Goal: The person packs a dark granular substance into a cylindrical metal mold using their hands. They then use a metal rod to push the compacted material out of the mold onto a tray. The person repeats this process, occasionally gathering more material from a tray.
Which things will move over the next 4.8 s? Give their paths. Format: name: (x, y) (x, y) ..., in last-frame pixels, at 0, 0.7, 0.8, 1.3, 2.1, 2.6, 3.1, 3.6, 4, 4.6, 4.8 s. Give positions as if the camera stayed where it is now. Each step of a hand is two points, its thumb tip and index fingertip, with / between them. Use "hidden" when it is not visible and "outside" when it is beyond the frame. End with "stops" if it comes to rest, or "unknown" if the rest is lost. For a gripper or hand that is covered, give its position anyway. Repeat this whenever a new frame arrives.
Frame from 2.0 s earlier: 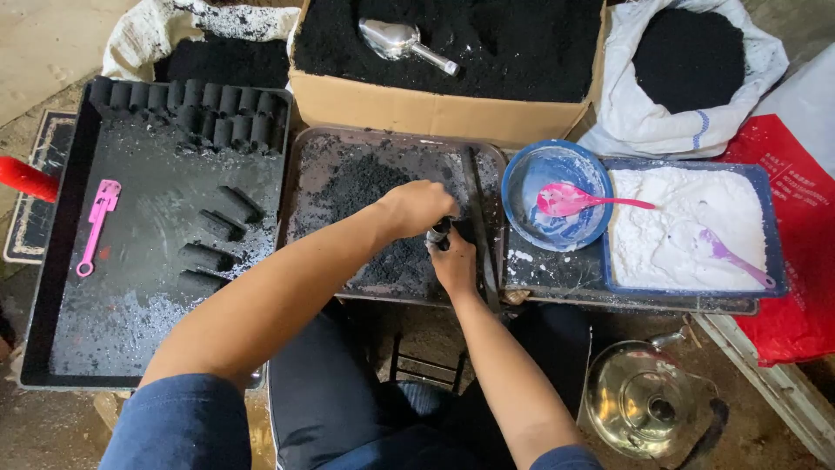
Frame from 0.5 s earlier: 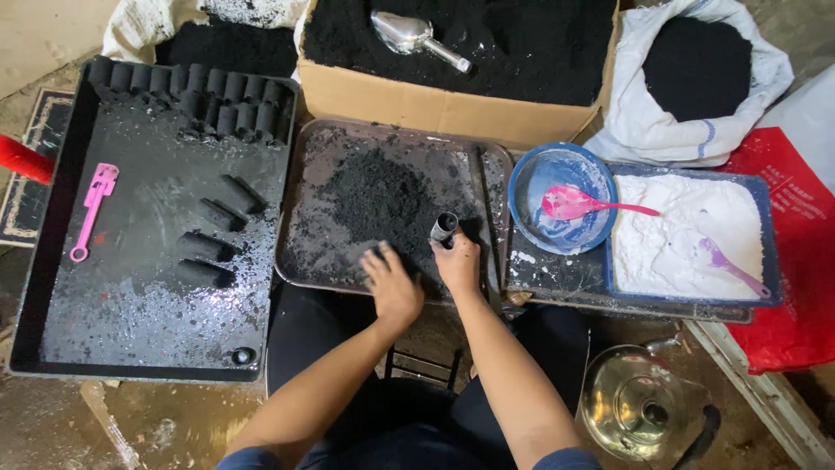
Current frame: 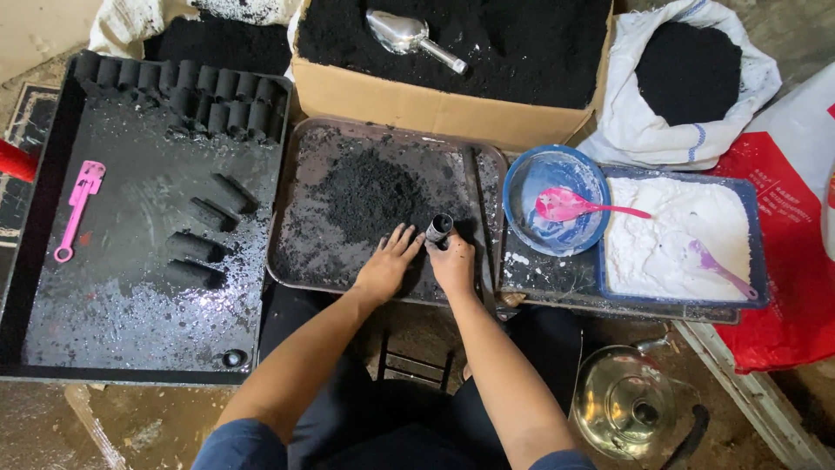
left hand: (407, 267)/(423, 237) (391, 248)/(402, 245) (403, 240)/(410, 236) (437, 212)/(442, 218) (438, 209)/(444, 211) (436, 217)/(448, 211) (437, 216)/(473, 204) (394, 242)/(412, 222) (416, 257)/(423, 225) (387, 284)/(399, 260) (388, 273)/(397, 262)

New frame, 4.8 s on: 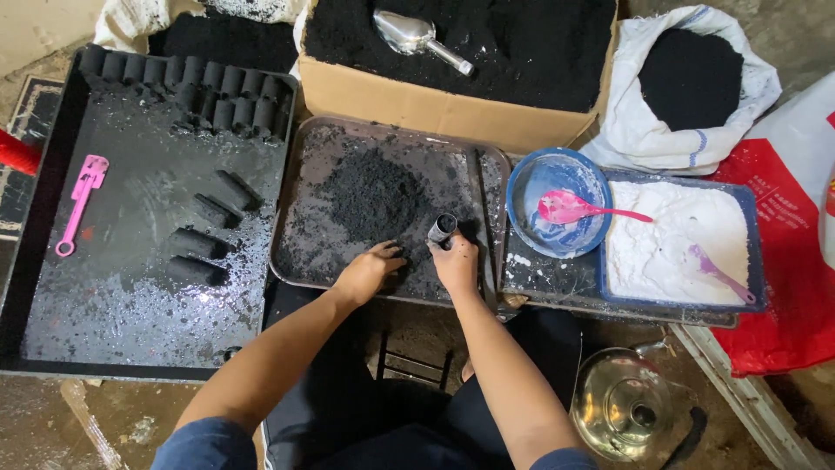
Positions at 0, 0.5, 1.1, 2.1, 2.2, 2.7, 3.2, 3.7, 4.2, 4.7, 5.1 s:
left hand: (392, 273)/(401, 262) (404, 226)/(411, 227) (442, 212)/(451, 216) (439, 215)/(464, 216) (440, 218)/(467, 218) (436, 217)/(474, 209) (427, 250)/(437, 212) (439, 246)/(442, 221) stops
right hand: (435, 244)/(441, 240) (432, 241)/(439, 236) (435, 237)/(444, 227) (435, 242)/(447, 226) (435, 242)/(446, 226) (435, 241)/(444, 226) (435, 247)/(442, 236) (438, 249)/(439, 241) (439, 215)/(456, 213) (441, 225)/(448, 213) (449, 230)/(453, 224)

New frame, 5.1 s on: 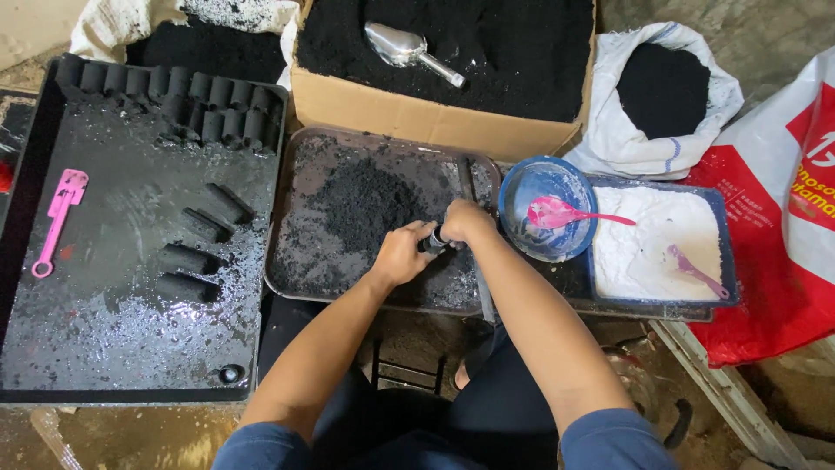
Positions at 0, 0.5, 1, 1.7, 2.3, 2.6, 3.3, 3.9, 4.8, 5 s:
left hand: (438, 252)/(436, 224) (439, 253)/(436, 225) (438, 255)/(435, 227) (435, 257)/(436, 230) (433, 258)/(435, 229) (434, 257)/(433, 228) (436, 257)/(435, 229) (436, 256)/(435, 228) (430, 260)/(430, 231) (402, 255)/(403, 243)
right hand: (446, 237)/(448, 231) (447, 232)/(449, 233) (454, 232)/(453, 238) (446, 244)/(454, 242) (452, 227)/(451, 235) (448, 235)/(450, 243) (448, 229)/(449, 239) (451, 230)/(450, 242) (433, 251)/(444, 228) (429, 248)/(443, 233)

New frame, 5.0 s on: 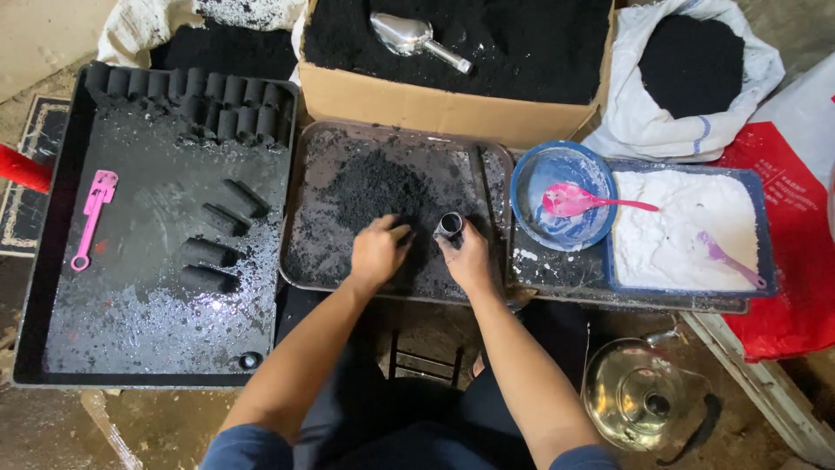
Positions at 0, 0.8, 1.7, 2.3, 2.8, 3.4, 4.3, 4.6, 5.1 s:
left hand: (409, 244)/(409, 233) (382, 235)/(388, 216) (432, 202)/(444, 199) (444, 210)/(453, 212) (449, 216)/(457, 216) (446, 218)/(456, 215) (444, 221)/(470, 215) (417, 222)/(423, 197) (434, 276)/(382, 247)

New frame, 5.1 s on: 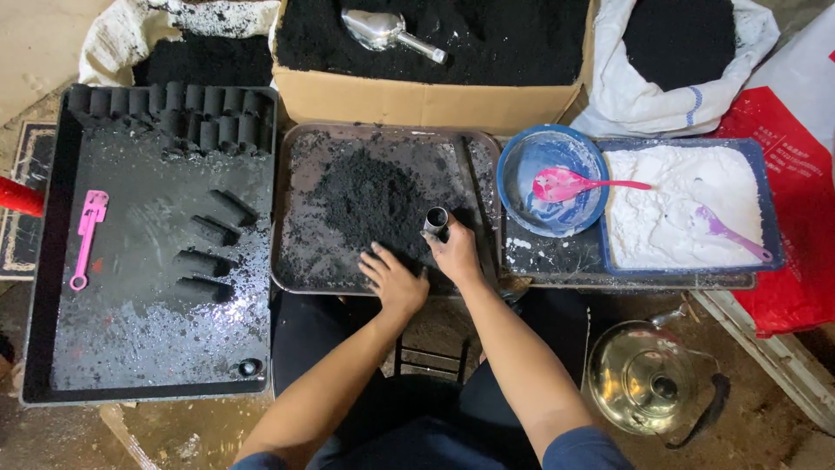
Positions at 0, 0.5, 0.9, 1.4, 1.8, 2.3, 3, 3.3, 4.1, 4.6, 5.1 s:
left hand: (428, 273)/(374, 247) (421, 260)/(415, 214) (406, 252)/(416, 234) (382, 265)/(399, 247) (380, 256)/(387, 249) (405, 212)/(422, 208) (428, 208)/(440, 208) (428, 207)/(431, 211) (434, 213)/(455, 210) (436, 215)/(462, 206) (383, 250)/(366, 213)

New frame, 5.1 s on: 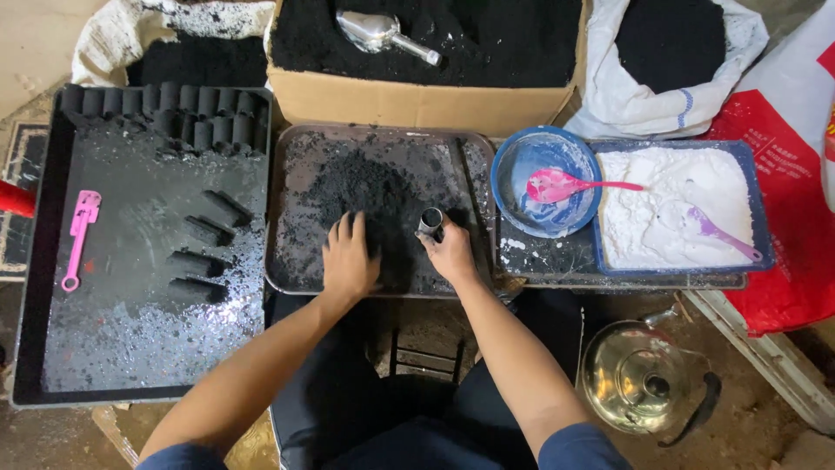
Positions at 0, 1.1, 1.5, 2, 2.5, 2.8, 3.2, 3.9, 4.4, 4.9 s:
left hand: (378, 249)/(361, 213) (399, 252)/(357, 222) (373, 262)/(376, 247) (393, 228)/(409, 223) (426, 206)/(438, 207) (425, 207)/(434, 210) (426, 211)/(432, 213) (417, 212)/(453, 204) (412, 214)/(430, 187) (411, 271)/(420, 250)

